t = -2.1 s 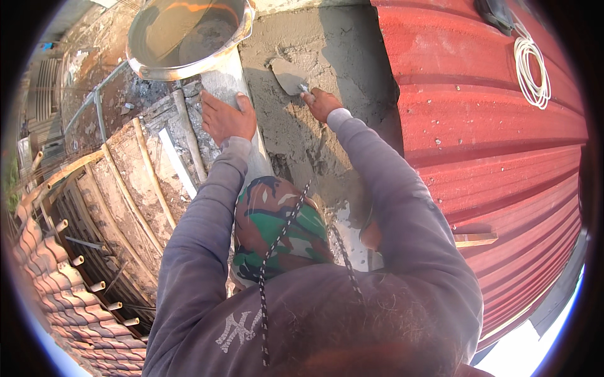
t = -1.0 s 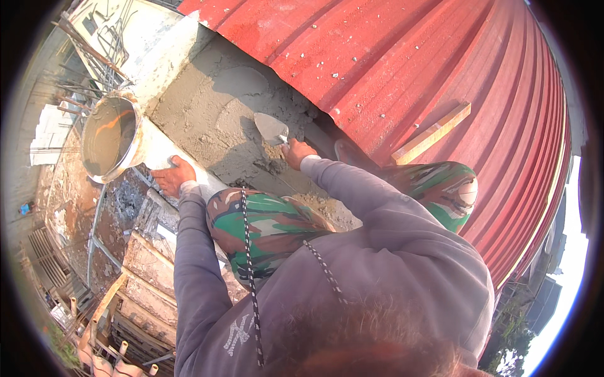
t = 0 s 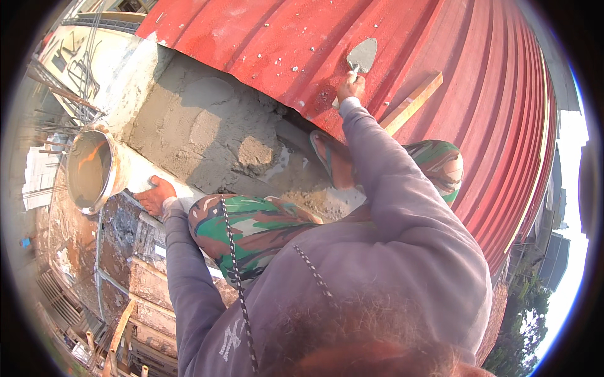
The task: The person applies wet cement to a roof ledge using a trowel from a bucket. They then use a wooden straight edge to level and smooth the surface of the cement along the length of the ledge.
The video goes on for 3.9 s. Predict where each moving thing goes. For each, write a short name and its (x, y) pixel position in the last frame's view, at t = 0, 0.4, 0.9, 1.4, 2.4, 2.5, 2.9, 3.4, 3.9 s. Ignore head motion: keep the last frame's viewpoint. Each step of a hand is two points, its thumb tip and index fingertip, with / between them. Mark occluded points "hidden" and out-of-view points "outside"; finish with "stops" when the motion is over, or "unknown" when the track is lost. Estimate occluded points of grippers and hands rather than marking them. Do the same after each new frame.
metal trowel with pale handle: (357, 66) (346, 53) stops
wooden straight edge: (412, 104) (412, 104) (428, 78) (218, 85) (155, 93) stops
right hand: (350, 74)/(351, 78) (366, 79)/(379, 83) (409, 83)/(420, 89) (239, 95)/(246, 85) (167, 83)/(158, 84) stops

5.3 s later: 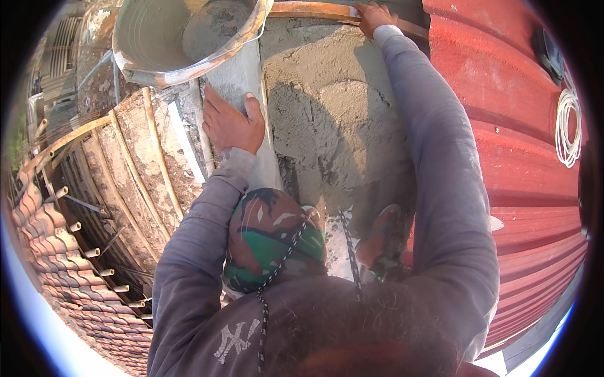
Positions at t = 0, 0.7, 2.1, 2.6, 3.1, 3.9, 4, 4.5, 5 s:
wooden straight edge: (345, 12) (342, 31) (342, 43) (353, 53) (350, 75) (354, 119) (355, 89) (358, 100) (353, 41)
left hand: (249, 97)/(205, 87) (249, 97)/(204, 87) (278, 94)/(264, 59) (276, 61)/(279, 53) (278, 87)/(281, 81) (290, 125)/(290, 123) (288, 95)/(288, 93) (297, 104)/(297, 102) (295, 47)/(293, 49)
right hand: (366, 23)/(357, 11) (369, 39)/(354, 25) (368, 48)/(354, 35) (376, 61)/(369, 48) (383, 82)/(373, 68) (387, 121)/(377, 106) (391, 94)/(381, 79) (389, 104)/(382, 89) (391, 45)/(386, 36)

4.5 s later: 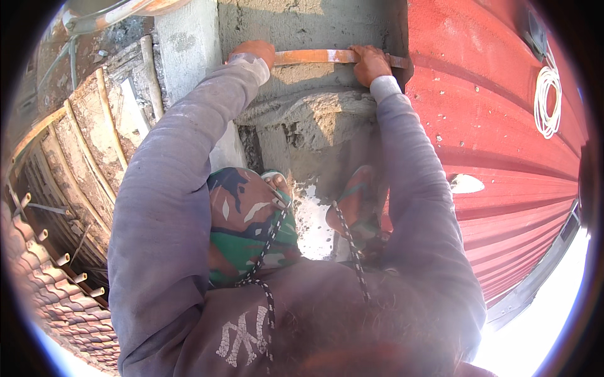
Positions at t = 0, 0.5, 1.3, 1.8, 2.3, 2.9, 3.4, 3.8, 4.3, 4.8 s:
wooden straight edge: (326, 57) outside (325, 25) (323, 69) outside outside outside outside (318, 51) (315, 84)
left hand: (258, 61)/(258, 59) (259, 2)/(256, 6) (251, 26)/(252, 24) (256, 75)/(257, 68) outside outside outside outside (249, 51)/(247, 45) (251, 96)/(250, 88)
right hand: (359, 62)/(352, 47) (363, 4)/outside (359, 31)/(353, 21) (362, 71)/(353, 58) outside outside outside (363, 10)/outside (362, 62)/(351, 45) (358, 91)/(349, 75)

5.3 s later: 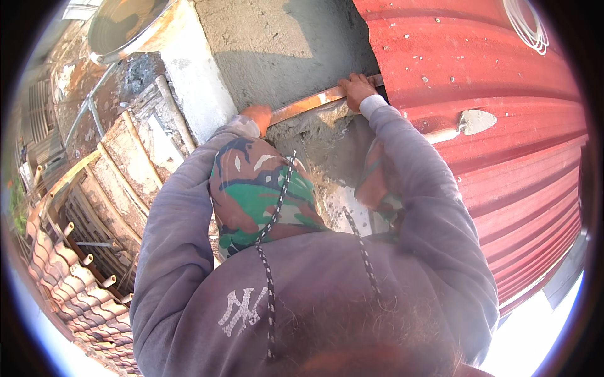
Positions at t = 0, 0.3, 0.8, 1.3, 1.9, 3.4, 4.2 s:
wooden straight edge: (314, 101) (317, 105) (307, 84) (316, 58) (317, 85) (253, 6) (269, 27)
left hand: (260, 127)/(263, 115) (262, 130)/(264, 118) (215, 116)/(193, 103) (217, 108)/(193, 96) (221, 119)/(194, 106) (221, 132)/(196, 117) (222, 125)/(196, 111)
right hand: (353, 96)/(342, 85) (355, 104)/(342, 90) (342, 88)/(334, 76) (332, 84)/(337, 63) (326, 102)/(328, 85) (277, 10)/(265, 0) (294, 30)/(278, 19)

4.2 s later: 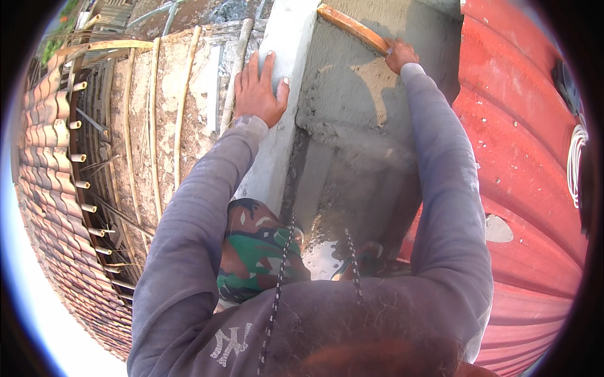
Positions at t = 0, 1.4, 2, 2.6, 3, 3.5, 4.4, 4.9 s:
wooden straight edge: (374, 40) (359, 110) (370, 122) (367, 129) (362, 149) (367, 141) (359, 142) (331, 170)
left hand: (283, 83)/(270, 55) (284, 77)/(270, 50) (304, 98)/(314, 73) (301, 113)/(305, 107) (297, 137)/(302, 131) (303, 128)/(306, 120) (299, 119)/(304, 103) (231, 152)/(245, 155)
right hand: (392, 56)/(385, 39) (384, 128)/(374, 112) (387, 144)/(391, 124) (404, 152)/(400, 133) (396, 165)/(395, 150) (398, 163)/(401, 151) (401, 174)/(403, 155) (477, 193)/(488, 210)

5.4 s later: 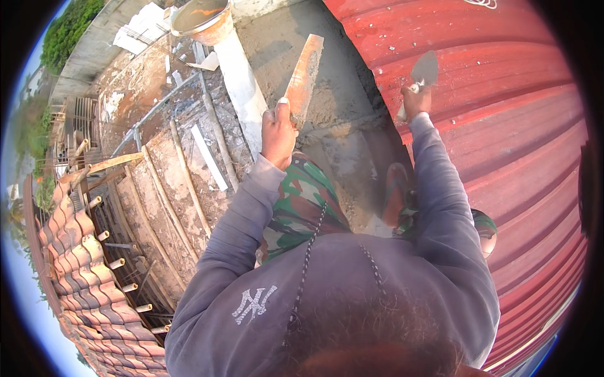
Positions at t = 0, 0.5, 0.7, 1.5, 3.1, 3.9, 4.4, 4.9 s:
metal trowel with pale handle: (420, 81) (325, 105) (341, 93) (347, 111) (370, 94) (382, 143) (373, 145) (367, 136)
wooden straight edge: (303, 80) (300, 71) (316, 97) (303, 90) outside (242, 96) (235, 104) (236, 112)
left hand: (276, 102)/(286, 113) (293, 103)/(291, 112) (304, 132)/(298, 138) (290, 107)/(305, 112) (351, 57)/(336, 52) (253, 139)/(248, 132) (243, 164)/(235, 161) (251, 160)/(240, 161)
right hand: (395, 88)/(407, 88) (344, 134)/(348, 127) (349, 125)/(353, 119) (337, 145)/(346, 141) (350, 118)/(359, 115) (372, 155)/(378, 158) (368, 151)/(371, 154) (370, 139)/(369, 145)

